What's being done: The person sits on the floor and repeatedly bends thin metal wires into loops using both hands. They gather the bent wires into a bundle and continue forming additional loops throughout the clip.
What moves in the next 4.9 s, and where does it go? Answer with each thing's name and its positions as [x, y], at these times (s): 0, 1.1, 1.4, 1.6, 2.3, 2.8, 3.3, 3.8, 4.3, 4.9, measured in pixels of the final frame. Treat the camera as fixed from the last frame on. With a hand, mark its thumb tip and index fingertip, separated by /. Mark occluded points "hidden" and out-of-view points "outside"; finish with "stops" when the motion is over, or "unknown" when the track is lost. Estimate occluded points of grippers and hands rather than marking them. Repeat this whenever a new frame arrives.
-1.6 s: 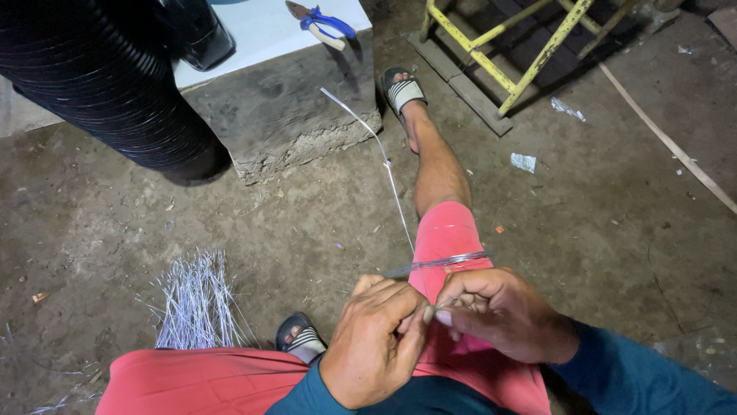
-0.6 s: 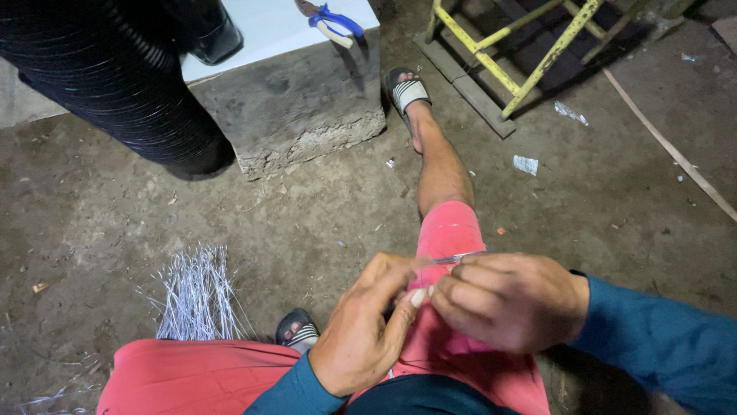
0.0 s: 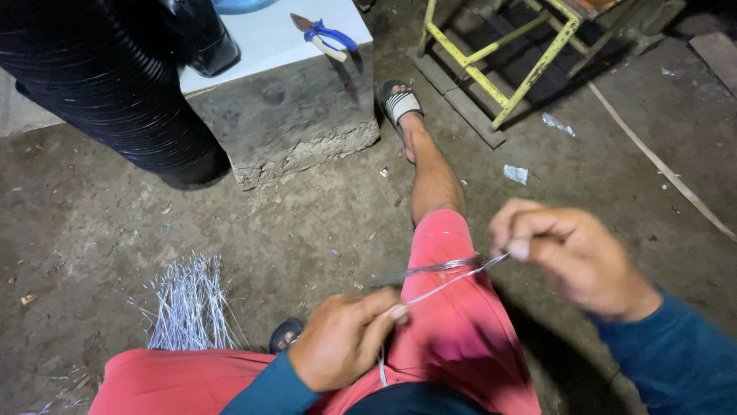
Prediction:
thin metal wire: [443, 286] [132, 334] hidden hidden hidden hidden hidden hidden hidden hidden
thin metal wire: hidden [453, 234] [460, 228] [466, 208] [414, 331] [298, 341] [292, 357] [339, 357] [382, 374] [360, 338]
left hand: [395, 315]/[398, 315] [127, 344]/[130, 342] [167, 370]/[158, 369] [154, 360]/[137, 355] [332, 305]/[364, 279] [226, 282]/[248, 255] [223, 292]/[235, 264] [292, 291]/[304, 267] [321, 274]/[335, 259] [304, 260]/[316, 246]
right hand: [513, 257]/[516, 268] [474, 243]/[473, 231] [483, 244]/[481, 231] [499, 222]/[497, 213] [470, 357]/[459, 352] [470, 352]/[450, 323] [501, 382]/[498, 356] [534, 374]/[540, 354] [468, 354]/[452, 331] [428, 350]/[410, 345]

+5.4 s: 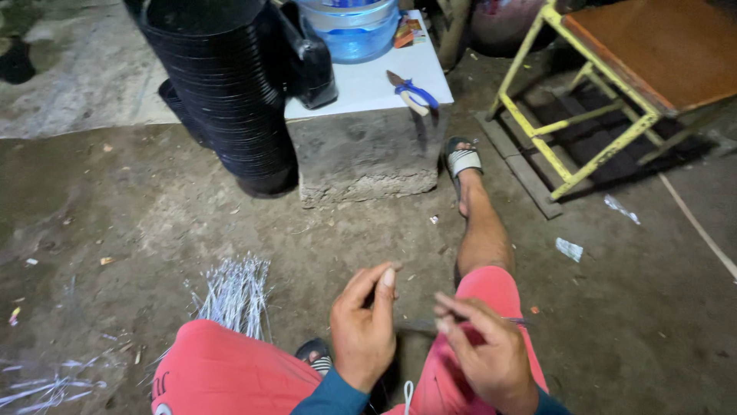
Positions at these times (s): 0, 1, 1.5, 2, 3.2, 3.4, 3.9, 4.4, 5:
thin metal wire: [412, 302] [446, 304] [435, 294] [379, 323] [340, 317] [331, 316] [330, 318] [332, 319] [399, 281]
left hand: [389, 277]/[395, 267] [436, 313]/[441, 307] [427, 306]/[433, 300] [360, 261]/[374, 259] [239, 273]/[256, 280] [225, 276]/[241, 285] [230, 282]/[243, 293] [241, 278]/[253, 286] [399, 307]/[385, 293]
right hand: [446, 327]/[444, 300] [456, 294]/[456, 281] [445, 295]/[445, 278] [384, 320]/[380, 305] [448, 364]/[448, 353] [457, 371]/[457, 358] [464, 375]/[465, 365] [462, 380]/[464, 371] [457, 337]/[460, 343]

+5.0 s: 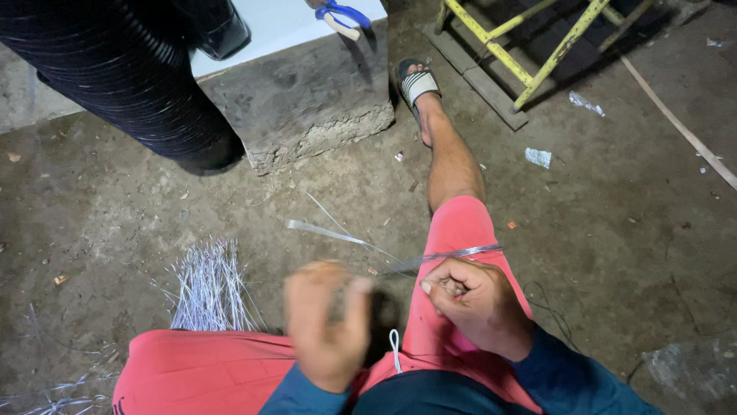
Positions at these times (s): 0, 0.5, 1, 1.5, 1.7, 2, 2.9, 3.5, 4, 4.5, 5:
thin metal wire: [359, 242] [332, 292] [364, 257] [357, 259] [414, 280] [388, 227] [340, 187] [406, 202] [358, 158] [412, 210] [439, 299]
left hand: [354, 275]/[334, 264] [416, 296]/[416, 287] [412, 291]/[415, 290] [413, 290]/[415, 288] [420, 291]/[420, 290] [425, 296]/[424, 300] [444, 319]/[440, 314] [459, 315]/[461, 328] [455, 314]/[453, 314] [448, 308]/[441, 317] [434, 297]/[438, 306]
right hand: [429, 287]/[434, 292] [430, 301]/[432, 302] [433, 294]/[421, 300] [434, 293]/[431, 299] [435, 293]/[436, 302] [447, 303]/[447, 298] [468, 311]/[462, 324] [487, 335]/[478, 312] [482, 315]/[478, 310] [466, 316]/[468, 308] [478, 331]/[459, 307]

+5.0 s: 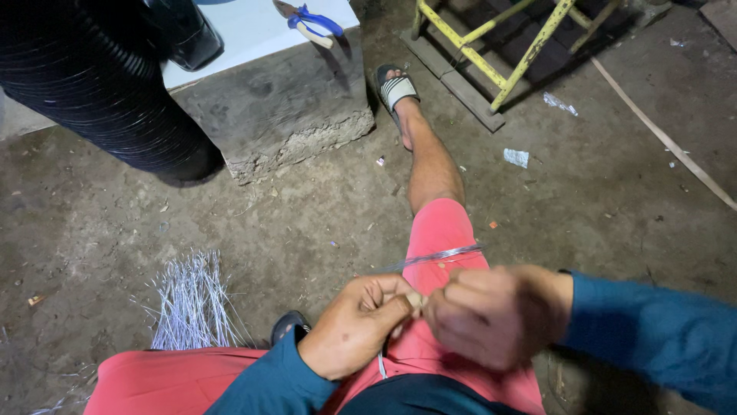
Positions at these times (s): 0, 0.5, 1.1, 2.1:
thin metal wire: [419, 302] [407, 275] [474, 262] [390, 242]
left hand: [415, 300]/[420, 309] [399, 284]/[404, 276] [344, 324]/[361, 293] [381, 250]/[383, 241]
right hand: [459, 332]/[438, 309] [436, 281]/[447, 284] [589, 196]/[595, 224] [404, 242]/[405, 262]

